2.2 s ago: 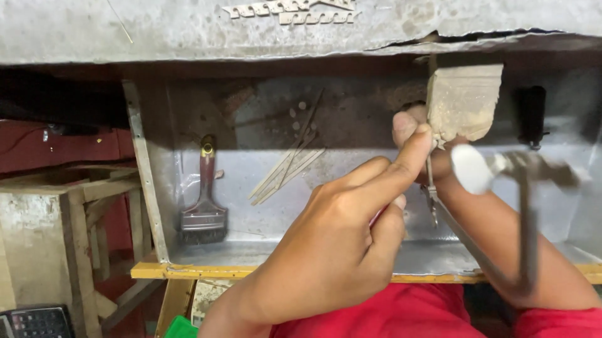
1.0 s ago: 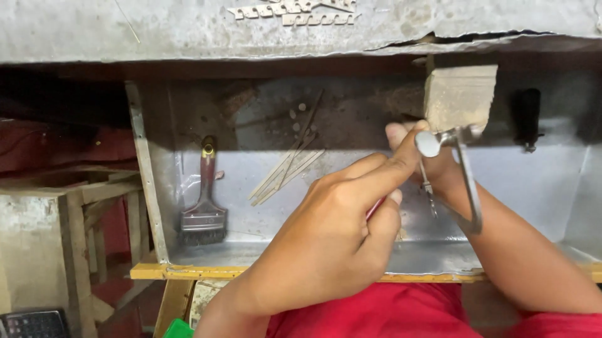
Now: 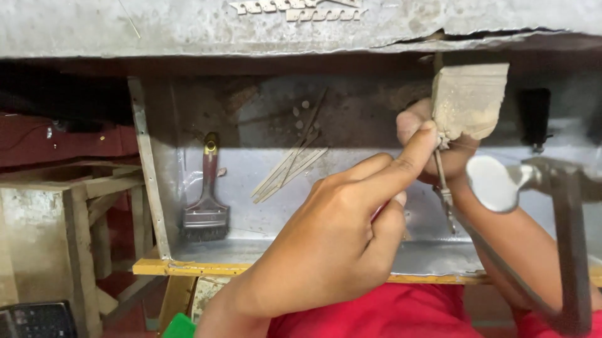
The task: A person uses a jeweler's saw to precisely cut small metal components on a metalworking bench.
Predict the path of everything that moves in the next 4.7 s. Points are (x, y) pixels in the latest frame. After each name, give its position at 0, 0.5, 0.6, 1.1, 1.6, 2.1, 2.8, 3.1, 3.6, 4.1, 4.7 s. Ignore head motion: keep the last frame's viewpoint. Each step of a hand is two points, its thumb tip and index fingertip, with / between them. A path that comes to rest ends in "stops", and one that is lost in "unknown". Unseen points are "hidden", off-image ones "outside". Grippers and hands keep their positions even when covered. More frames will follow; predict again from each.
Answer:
jeweler's saw: (571, 235) (479, 186) (490, 198) (557, 228) (475, 183) (552, 188) outside outside outside outside (540, 232)
red-handled pliers: (380, 210) (375, 210) (374, 213) (377, 204) (375, 205) (369, 209) (332, 140) (330, 140) (327, 142) (407, 223) (393, 224)
small metal component: (442, 140) (443, 138) (444, 137) (445, 135) (444, 141) (443, 147) outside outside outside (473, 165) (452, 156)
left hand: (389, 204)/(438, 133) (385, 203)/(436, 140) (383, 202)/(436, 135) (387, 200)/(440, 135) (382, 200)/(436, 136) (376, 207)/(398, 132) (339, 149)/(346, 149) (339, 149)/(344, 148) (337, 150)/(340, 146) (410, 221)/(449, 159) (399, 218)/(444, 154)
right hand: (407, 133)/(430, 137) (389, 133)/(415, 148) (394, 135)/(427, 147) (397, 127)/(417, 144) (385, 129)/(401, 149) (397, 142)/(402, 154) (533, 129)/(512, 171) (538, 126)/(517, 169) (535, 129)/(514, 172) (434, 163)/(426, 174) (398, 147)/(437, 174)

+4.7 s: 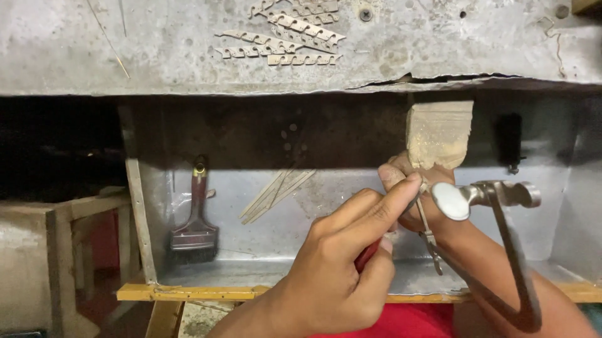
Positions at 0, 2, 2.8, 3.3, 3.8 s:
jeweler's saw: (513, 253) (494, 222) (472, 217) (478, 227) (542, 262)
small metal component: (423, 185) (412, 171) hidden hidden (416, 173)
left hand: (377, 243)/(415, 183) (380, 234)/(404, 170) (383, 235)/(407, 166) (378, 237)/(405, 174) (378, 235)/(407, 168)
right hand: (378, 170)/(416, 196) (381, 164)/(396, 171) (389, 167)/(394, 183) (391, 155)/(404, 178) (427, 153)/(412, 157)

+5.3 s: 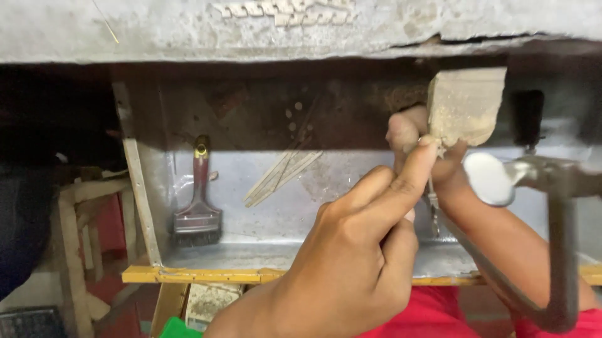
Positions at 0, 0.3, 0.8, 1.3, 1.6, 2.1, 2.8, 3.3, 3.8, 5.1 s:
jeweler's saw: (563, 249) (494, 210) (576, 235) (494, 198) (557, 234) (495, 200) (560, 238) (500, 211) (465, 193) (496, 201)
red-handled pliers: hidden hidden (382, 240) (383, 242) (381, 240) (378, 237) (374, 230) (373, 232) (375, 224) (364, 212)
left hand: (397, 221)/(431, 144) (398, 220)/(427, 146) (398, 217)/(431, 148) (400, 217)/(433, 148) (400, 215)/(432, 146) (398, 214)/(433, 146) (391, 214)/(433, 145) (390, 214)/(436, 148) (386, 215)/(435, 154) (376, 208)/(433, 152)
right hand: (395, 125)/(399, 147) (403, 137)/(396, 161) (407, 126)/(408, 154) (384, 124)/(393, 153) (392, 120)/(398, 139) (382, 124)/(390, 152) (382, 122)/(385, 145) (385, 122)/(386, 142) (381, 129)/(382, 146) (377, 135)/(411, 152)

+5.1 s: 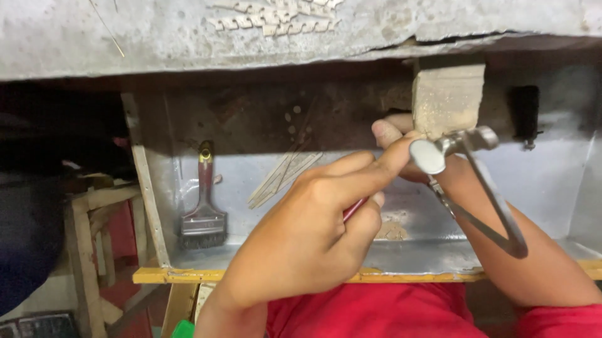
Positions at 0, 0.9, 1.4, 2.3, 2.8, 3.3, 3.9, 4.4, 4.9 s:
jeweler's saw: (491, 195) (538, 223) (571, 213) (561, 233) (522, 243) (562, 220) (531, 218) (574, 258) (495, 205)
red-handled pliers: (356, 207) (360, 233) (370, 237) (365, 247) (374, 237) (375, 227) (375, 228) stops
small metal component: hidden hidden (426, 192) (424, 193) (427, 157) (420, 145) stops
left hand: (366, 203)/(417, 148) (364, 223)/(405, 170) (383, 234)/(416, 189) (382, 238)/(416, 189) (392, 219)/(415, 156) (392, 207)/(413, 145) (391, 210)/(412, 144) stops
right hand: (373, 135)/(407, 150) (408, 157)/(410, 166) (433, 182)/(413, 176) (427, 180)/(425, 175) (437, 152)/(438, 170) (429, 142)/(411, 159) (400, 149)/(411, 145) (392, 137)/(412, 140) (374, 132)/(386, 164)

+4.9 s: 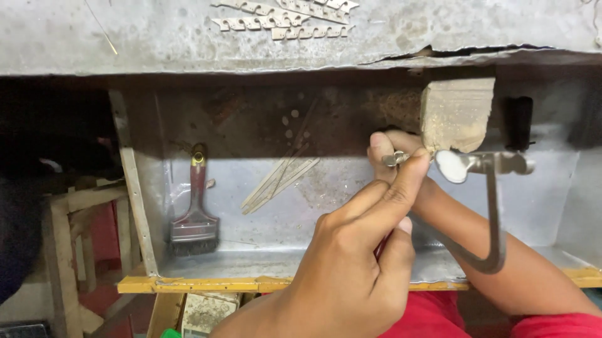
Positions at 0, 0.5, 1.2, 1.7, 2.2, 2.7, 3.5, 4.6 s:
jeweler's saw: (494, 214) (561, 258) (540, 239) (481, 201) (549, 249) (539, 258) (510, 232) (463, 201)
red-handled pliers: (381, 246) (382, 248) (381, 241) (383, 237) (370, 228) (364, 225) (359, 215) (359, 218)
left hand: (400, 225)/(424, 154) (401, 225)/(424, 155) (396, 224)/(427, 155) (400, 223)/(428, 156) (383, 220)/(432, 153) (375, 216)/(426, 151) (372, 209)/(428, 151) (371, 213)/(423, 156)
right hand: (373, 136)/(384, 169) (382, 128)/(410, 156) (380, 130)/(406, 153) (373, 133)/(402, 161) (386, 130)/(418, 147) (374, 134)/(411, 157) (374, 133)/(405, 158) (377, 135)/(389, 157)

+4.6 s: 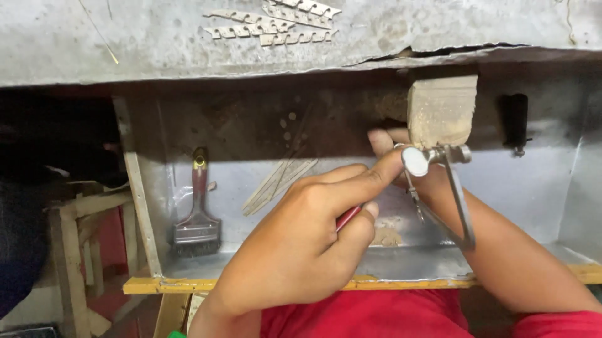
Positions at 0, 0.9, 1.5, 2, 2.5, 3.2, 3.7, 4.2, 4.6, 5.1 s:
jeweler's saw: (459, 199) (511, 235) (546, 228) (541, 223) (520, 209) (479, 197) (554, 220) (504, 216) (540, 241) (473, 205)
red-handled pliers: (350, 216) (349, 216) (367, 231) (366, 229) (366, 227) stops
left hand: (362, 210)/(410, 154) (364, 214)/(414, 149) (388, 217)/(409, 157) (389, 210)/(409, 152) (384, 210)/(410, 150) stops
right hand: (373, 136)/(386, 158) (388, 132)/(394, 137) (415, 138)/(410, 149) (374, 127)/(409, 157) (412, 157)/(420, 165) (423, 166)/(431, 158) (432, 153)/(421, 150) (410, 140)/(395, 158) (375, 129)/(398, 156) (377, 138)/(399, 162)

